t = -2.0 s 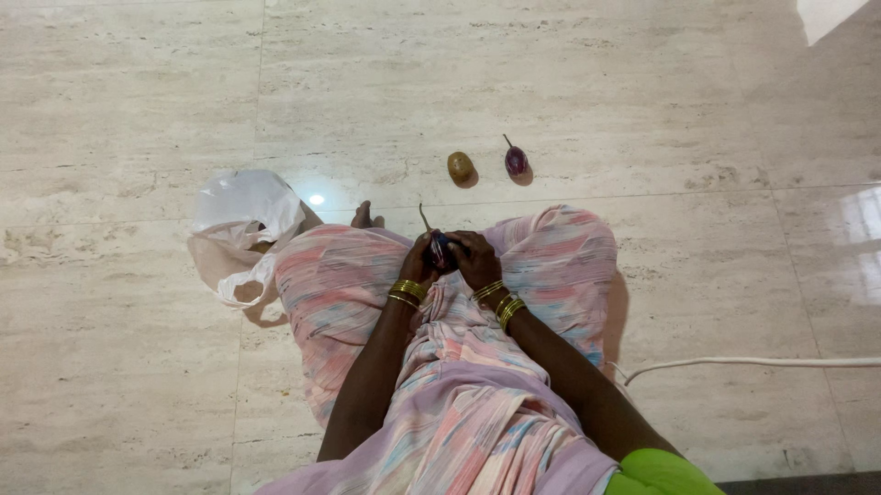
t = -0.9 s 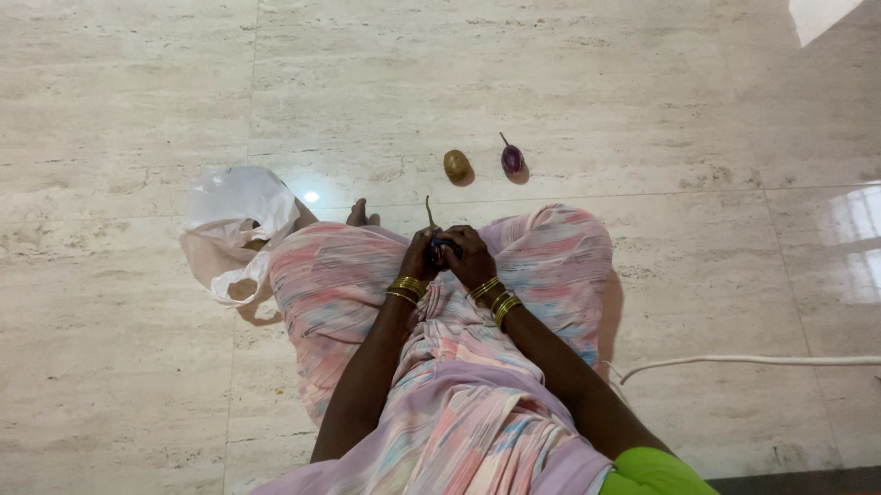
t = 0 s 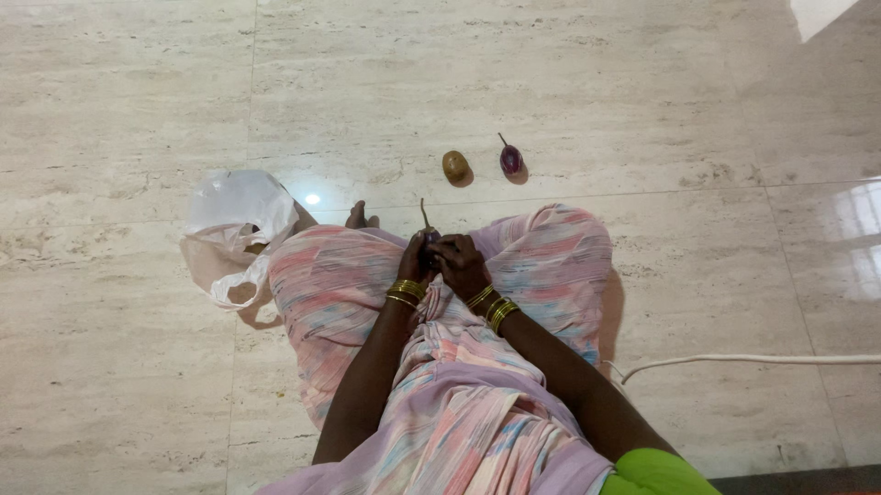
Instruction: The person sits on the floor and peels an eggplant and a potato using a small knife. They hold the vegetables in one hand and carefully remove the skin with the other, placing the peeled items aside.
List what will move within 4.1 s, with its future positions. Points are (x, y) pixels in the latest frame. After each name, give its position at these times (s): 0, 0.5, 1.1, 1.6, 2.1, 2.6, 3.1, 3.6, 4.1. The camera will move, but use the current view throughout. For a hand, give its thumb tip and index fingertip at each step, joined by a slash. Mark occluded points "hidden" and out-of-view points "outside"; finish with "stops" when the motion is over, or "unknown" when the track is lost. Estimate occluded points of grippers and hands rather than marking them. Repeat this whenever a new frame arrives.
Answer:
right hand: (441, 259)/(433, 246) (446, 247)/(444, 234) (446, 243)/(445, 232) (446, 246)/(443, 234) (446, 248)/(443, 234) (444, 248)/(441, 235) (441, 250)/(437, 237) (435, 258)/(431, 244) (438, 248)/(438, 236)

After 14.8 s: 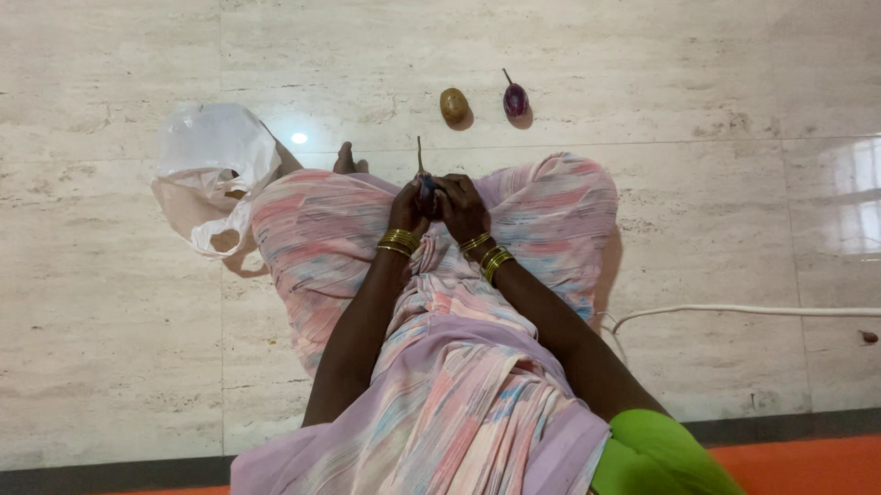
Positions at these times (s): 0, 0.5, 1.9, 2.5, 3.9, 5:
small dark blue peeling tool: (434, 186) (430, 196) stops
right hand: (439, 193)/(436, 177) (434, 200)/(430, 184) (437, 206)/(432, 190) stops

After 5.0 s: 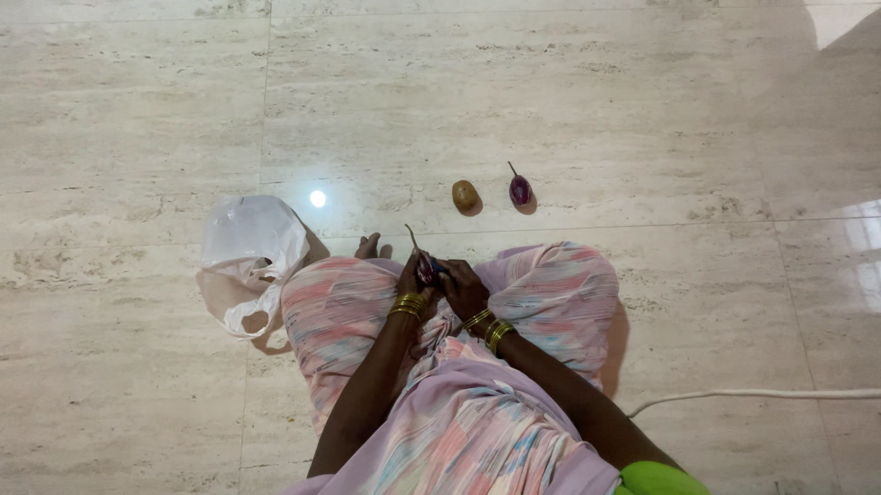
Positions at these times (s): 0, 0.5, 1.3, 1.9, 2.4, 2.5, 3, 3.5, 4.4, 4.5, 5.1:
right hand: (443, 274)/(440, 259) (444, 260)/(440, 247) (438, 269)/(436, 256) (434, 263)/(434, 250) (439, 259)/(439, 247) (438, 256)/(438, 244) (440, 246)/(431, 242) (433, 258)/(428, 246) (438, 259)/(434, 251) (431, 270)/(433, 252) (432, 260)/(433, 247)

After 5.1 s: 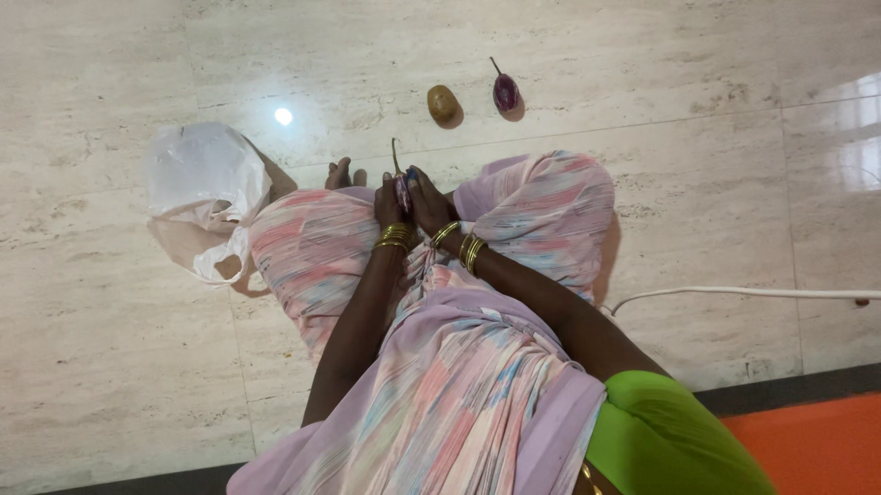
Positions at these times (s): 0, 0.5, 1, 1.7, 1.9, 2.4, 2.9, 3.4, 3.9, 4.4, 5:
small dark blue peeling tool: (412, 176) (416, 173) (423, 180) (414, 177) (414, 177) (419, 187) (416, 188) (419, 176) (414, 192) (419, 195) (421, 182)
left hand: (384, 174)/(400, 181) (392, 178)/(406, 178) (401, 177)/(414, 181) (400, 177)/(413, 175) (393, 180)/(408, 178) (392, 177)/(406, 180) (394, 172)/(400, 179) (392, 181)/(404, 178) (395, 177)/(404, 176) (388, 172)/(400, 175) (381, 175)/(395, 171)
right hand: (413, 181)/(413, 166) (423, 172)/(409, 176) (419, 186)/(425, 170) (414, 185)/(415, 168) (416, 180)/(413, 168) (415, 198)/(407, 184) (420, 198)/(417, 183) (419, 185)/(412, 172) (417, 201)/(408, 186) (419, 203)/(414, 186) (420, 189)/(417, 175)

